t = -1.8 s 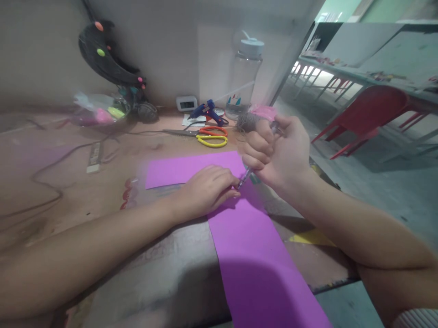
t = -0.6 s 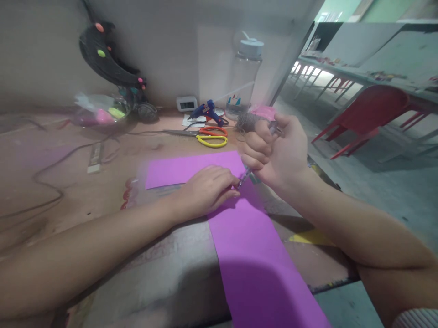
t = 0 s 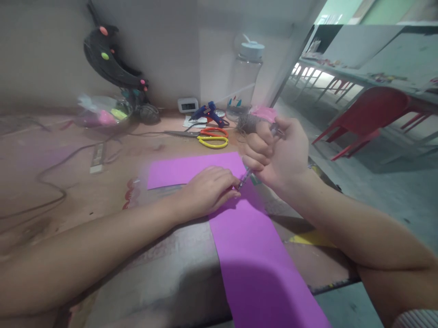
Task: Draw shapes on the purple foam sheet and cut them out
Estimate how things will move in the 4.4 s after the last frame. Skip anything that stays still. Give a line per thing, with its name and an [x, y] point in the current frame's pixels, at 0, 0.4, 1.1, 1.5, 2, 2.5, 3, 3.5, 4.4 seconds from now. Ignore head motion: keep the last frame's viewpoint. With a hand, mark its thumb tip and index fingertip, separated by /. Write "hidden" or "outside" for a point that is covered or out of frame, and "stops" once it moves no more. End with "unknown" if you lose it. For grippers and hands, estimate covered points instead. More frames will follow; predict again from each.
right hand: [274, 104]/[277, 140] [274, 106]/[277, 140] [274, 104]/[277, 141] [274, 105]/[278, 142] [274, 104]/[276, 140] [271, 107]/[276, 140] [269, 109]/[274, 140] [267, 112]/[272, 139] [268, 113]/[273, 143]

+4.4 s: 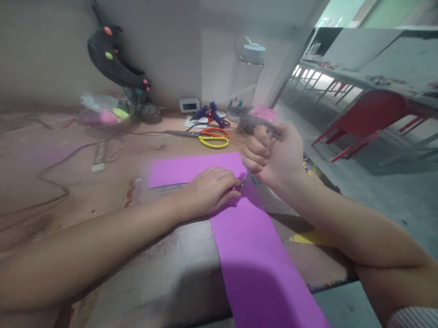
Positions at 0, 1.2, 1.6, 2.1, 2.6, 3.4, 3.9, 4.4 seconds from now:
grey pen: [257, 159] [255, 149] [243, 153] [230, 148] [233, 143] [230, 144] [229, 144] [233, 144]
left hand: [244, 193]/[235, 193] [203, 167]/[200, 159] [195, 170]/[190, 159] [193, 167]/[192, 159] stops
right hand: [269, 114]/[274, 143] [267, 102]/[255, 125] [226, 152]/[238, 150] [210, 157]/[211, 155] [212, 152]/[218, 153] [210, 152]/[216, 154] [209, 152]/[215, 154] [213, 153]/[218, 154]

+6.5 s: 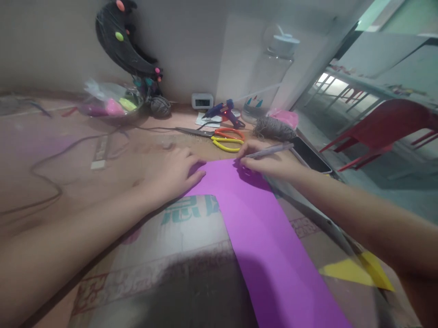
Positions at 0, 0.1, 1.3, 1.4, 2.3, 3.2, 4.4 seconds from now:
grey pen: [265, 152] [265, 151] [264, 154] [260, 154] [250, 174] [241, 173] [261, 150]
right hand: [242, 163]/[240, 160] [242, 163]/[242, 162] [239, 152]/[237, 154] [240, 150]/[235, 152] [238, 168]/[235, 167] [230, 166]/[229, 168] [248, 143]/[255, 143]

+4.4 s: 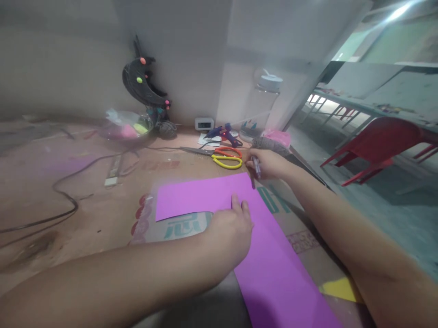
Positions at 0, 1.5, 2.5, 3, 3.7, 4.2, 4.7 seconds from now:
grey pen: [257, 167] [262, 169] [249, 168] [258, 168] [244, 196] [248, 195] [237, 197]
left hand: [244, 228]/[246, 206] [203, 195]/[200, 187] [212, 204]/[216, 197] [211, 204]/[217, 190] [216, 215]/[224, 194] stops
right hand: [245, 160]/[252, 161] [229, 171]/[220, 173] [225, 174]/[233, 176] [247, 164]/[247, 164] [238, 180]/[228, 184] [235, 181]/[227, 186] [229, 181]/[223, 183]

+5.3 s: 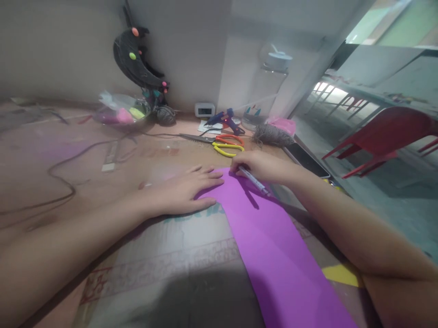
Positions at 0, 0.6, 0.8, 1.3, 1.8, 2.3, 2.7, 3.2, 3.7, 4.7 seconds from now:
grey pen: [252, 179] [242, 182] [245, 164] [245, 160] [265, 152] [256, 156] [254, 155] [252, 157] [252, 158] [259, 152]
left hand: [216, 203]/[224, 182] [217, 203]/[225, 181] [215, 201]/[223, 181] [210, 192]/[210, 184] [211, 189]/[216, 179] stops
right hand: [239, 171]/[230, 175] [232, 170]/[226, 172] [240, 155]/[237, 152] [241, 137]/[223, 153] [240, 146]/[239, 155] [230, 160]/[239, 162] [229, 160]/[238, 163] [225, 161]/[236, 163] [231, 161]/[239, 161] [241, 163]/[249, 163]

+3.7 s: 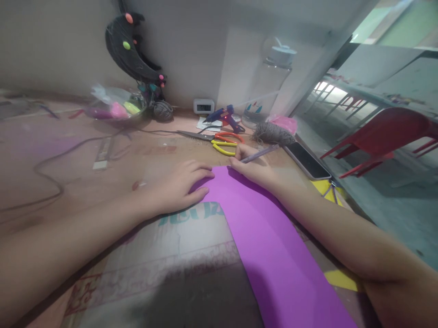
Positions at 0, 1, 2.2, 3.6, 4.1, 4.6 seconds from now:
grey pen: [253, 158] [260, 151] [304, 133] [281, 167] stops
right hand: [231, 161]/[239, 161] [241, 163]/[249, 162] [255, 142]/[265, 147] [250, 167]/[261, 172] [251, 169]/[262, 174] [252, 172]/[263, 177]

